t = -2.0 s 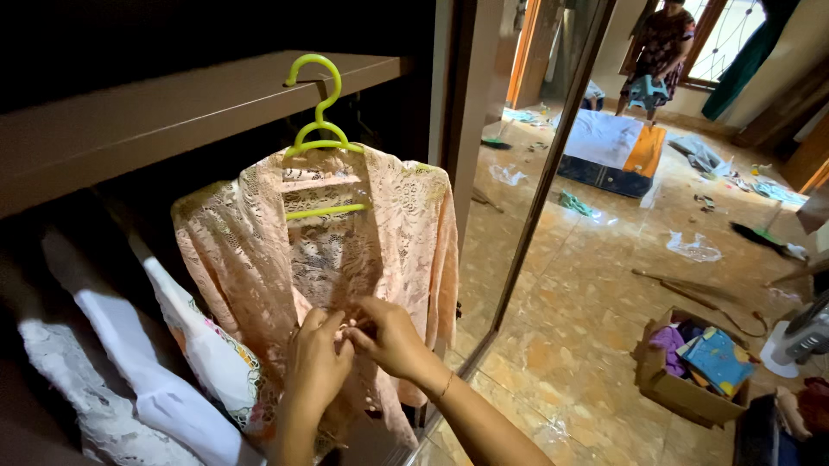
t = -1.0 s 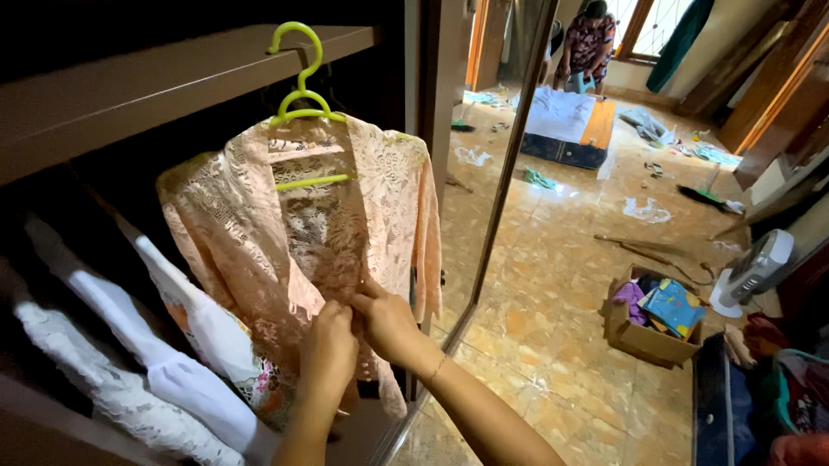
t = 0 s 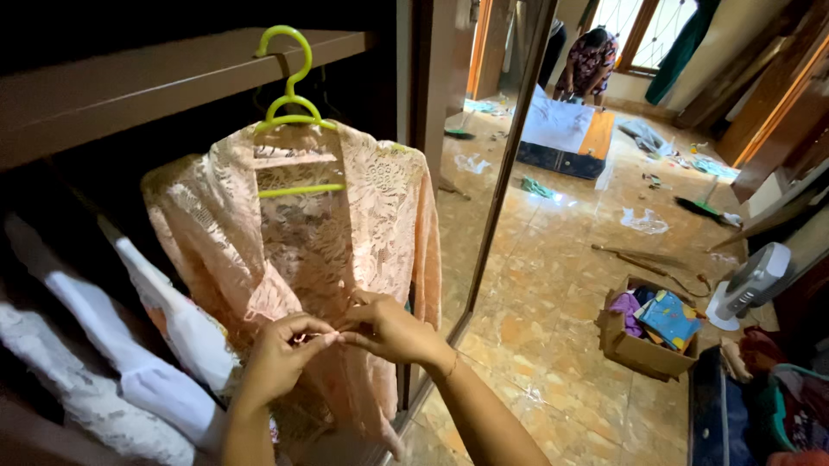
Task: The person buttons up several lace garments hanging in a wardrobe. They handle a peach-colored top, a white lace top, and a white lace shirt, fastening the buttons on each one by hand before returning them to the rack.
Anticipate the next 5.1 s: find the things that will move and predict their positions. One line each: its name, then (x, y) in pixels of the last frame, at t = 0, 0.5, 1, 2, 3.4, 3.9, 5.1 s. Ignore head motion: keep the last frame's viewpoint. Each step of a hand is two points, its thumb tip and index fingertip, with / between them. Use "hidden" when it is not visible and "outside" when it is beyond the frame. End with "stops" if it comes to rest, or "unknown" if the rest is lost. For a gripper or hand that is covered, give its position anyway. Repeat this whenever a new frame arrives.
peach lace top: (304, 256) (291, 257) (321, 252) (327, 251) (334, 251) (334, 252) (318, 256)
left hand: (332, 337)/(333, 334) (324, 319)/(329, 307) (330, 324)/(328, 310) (335, 325)/(337, 325) (330, 333)/(327, 320) (329, 333)/(329, 328) (329, 333)/(328, 329)
right hand: (339, 344)/(339, 331) (332, 322)/(334, 315) (336, 316)/(337, 309) (358, 322)/(349, 324) (341, 329)/(336, 313) (351, 340)/(340, 322) (334, 332)/(341, 327)

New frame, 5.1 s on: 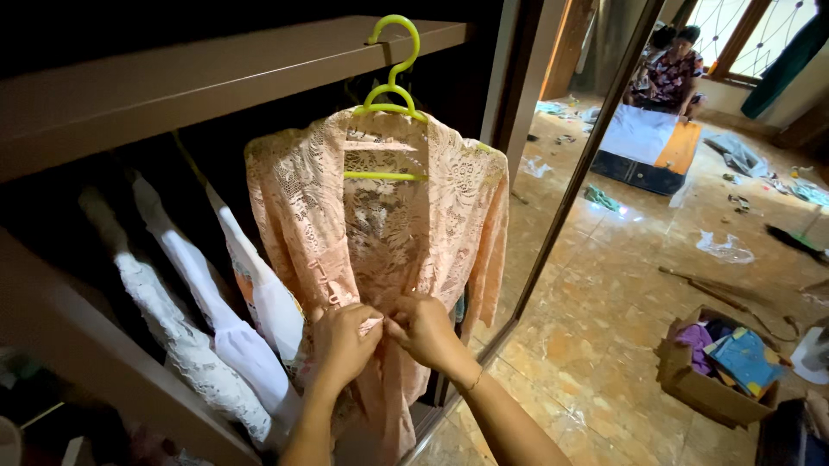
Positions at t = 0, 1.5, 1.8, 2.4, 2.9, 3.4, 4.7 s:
left hand: (380, 322)/(380, 318) (381, 314)/(384, 309) (388, 320)/(385, 309) (385, 317)/(388, 313) (382, 326)/(387, 310) (373, 324)/(377, 299) (392, 331)/(391, 328)
right hand: (385, 322)/(393, 318) (390, 318)/(392, 315) (394, 315)/(393, 308) (392, 317)/(397, 307) (388, 320)/(390, 291) (410, 325)/(418, 319) (402, 335)/(406, 336)

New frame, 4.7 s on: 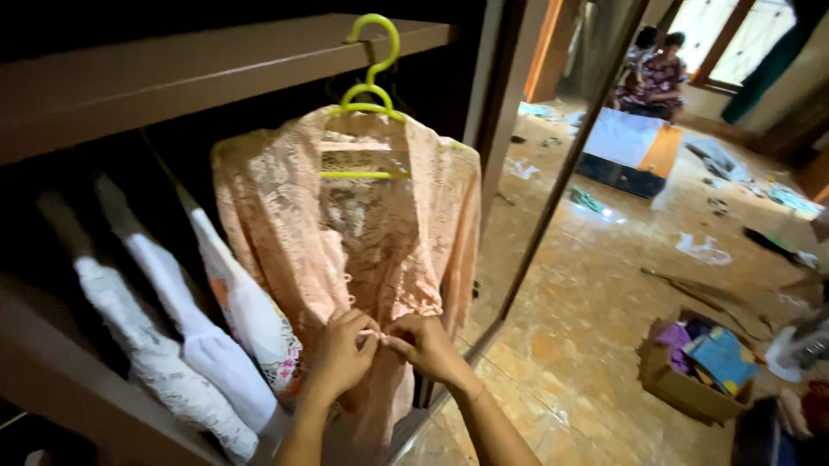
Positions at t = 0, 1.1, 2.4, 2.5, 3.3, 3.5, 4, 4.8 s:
peach lace top: (356, 246) (353, 256) (362, 256) (367, 256) (377, 249) (375, 247) (383, 246) (388, 244)
left hand: (374, 336)/(372, 333) (355, 340)/(359, 330) (371, 346)/(373, 340) (372, 346)/(374, 338) (380, 347)/(375, 340) (374, 343)/(368, 341) (359, 346)/(358, 340) (376, 359)/(376, 357)
right hand: (383, 340)/(388, 341) (373, 366)/(369, 347) (379, 352)/(388, 345) (380, 351)/(386, 346) (385, 339)/(394, 343) (384, 346)/(387, 345) (405, 342)/(407, 336) (389, 368)/(391, 361)

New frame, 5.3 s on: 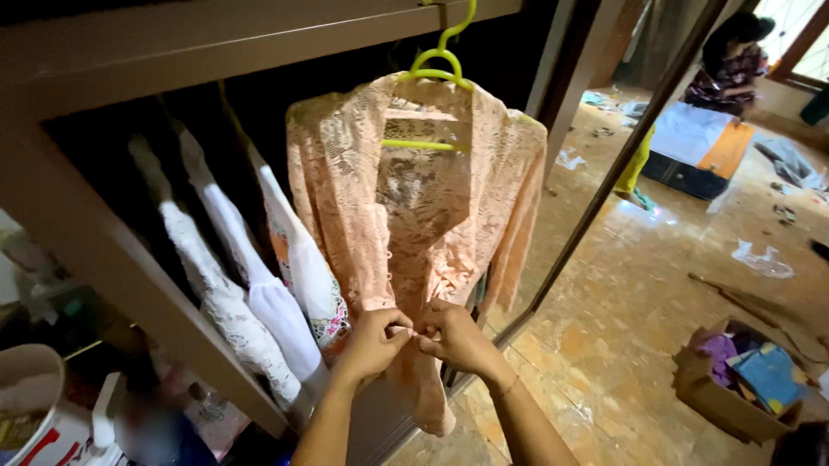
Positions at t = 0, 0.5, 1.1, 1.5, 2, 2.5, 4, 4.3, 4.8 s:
peach lace top: (414, 223) (412, 225) (417, 224) (418, 219) (417, 218) (429, 214) (437, 216) (431, 217) (427, 216)
left hand: (409, 332)/(410, 327) (403, 323)/(406, 319) (401, 322)/(403, 317) (399, 322)/(401, 314) (405, 320)/(405, 315) (411, 314)/(410, 307) (409, 329)/(413, 322) stops
right hand: (421, 344)/(424, 333) (411, 328)/(417, 325) (409, 323)/(408, 320) (407, 326)/(405, 312) (411, 322)/(415, 321) (420, 311)/(421, 311) (427, 331)/(434, 326) (429, 325)/(422, 322) (417, 329)/(423, 332)

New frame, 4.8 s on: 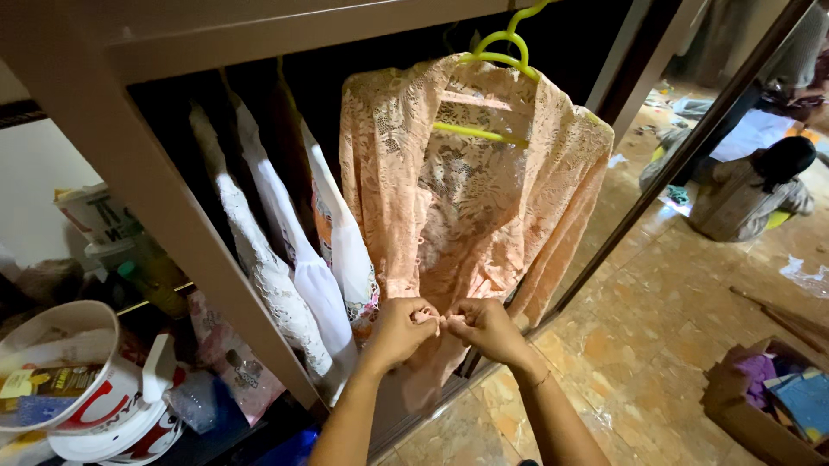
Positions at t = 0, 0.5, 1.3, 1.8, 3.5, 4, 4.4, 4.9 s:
peach lace top: (464, 210) (469, 210) (471, 212) (466, 215) (495, 289) stops
left hand: (435, 322)/(435, 318) (432, 317)/(438, 311) (435, 323)/(433, 312) (435, 314)/(427, 309) (505, 339)/(482, 299) (395, 390)/(391, 383) (290, 459)/(328, 416) outside
right hand: (443, 324)/(449, 327) (445, 318)/(444, 308) (441, 317)/(445, 317) (447, 308)/(444, 310) (458, 314)/(440, 311) (412, 335)/(383, 353) outside/(329, 445) (346, 449)/(356, 437)

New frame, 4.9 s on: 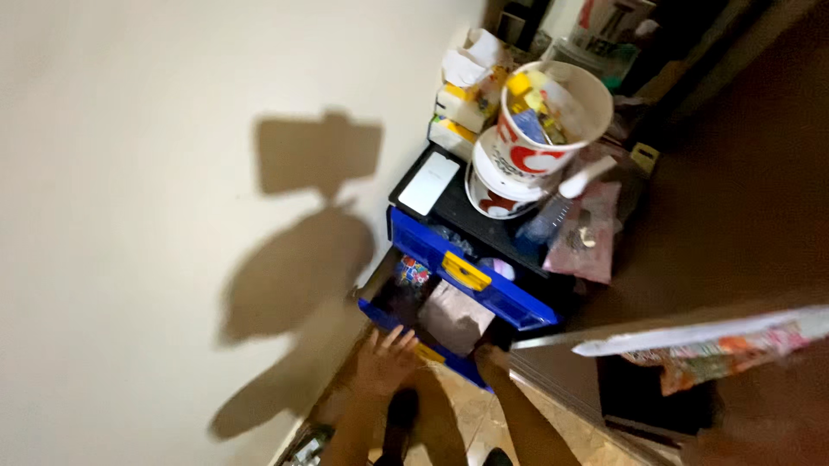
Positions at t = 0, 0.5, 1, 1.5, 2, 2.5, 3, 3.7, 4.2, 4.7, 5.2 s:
pale pinkish-white lace blouse: (455, 318) (455, 318) (399, 327) (402, 323) (445, 382) (482, 371) (527, 366) (621, 391) (659, 436) (689, 394) (723, 433)
left hand: (373, 327)/(403, 321) (350, 344)/(372, 344) (349, 355)/(368, 358) (345, 345)/(360, 352) (426, 373)/(434, 368) (449, 358)/(448, 322) (521, 319)/(540, 302) (606, 284)/(609, 283) (649, 302)/(637, 293) (723, 269)/(700, 258) (779, 402)/(789, 370)
right hand: (471, 341)/(480, 342) (420, 323)/(439, 331) (401, 333)/(410, 340) (411, 326)/(408, 325) (458, 388)/(458, 383) (521, 369)/(525, 351) (637, 345)/(653, 364) outside outside outside outside

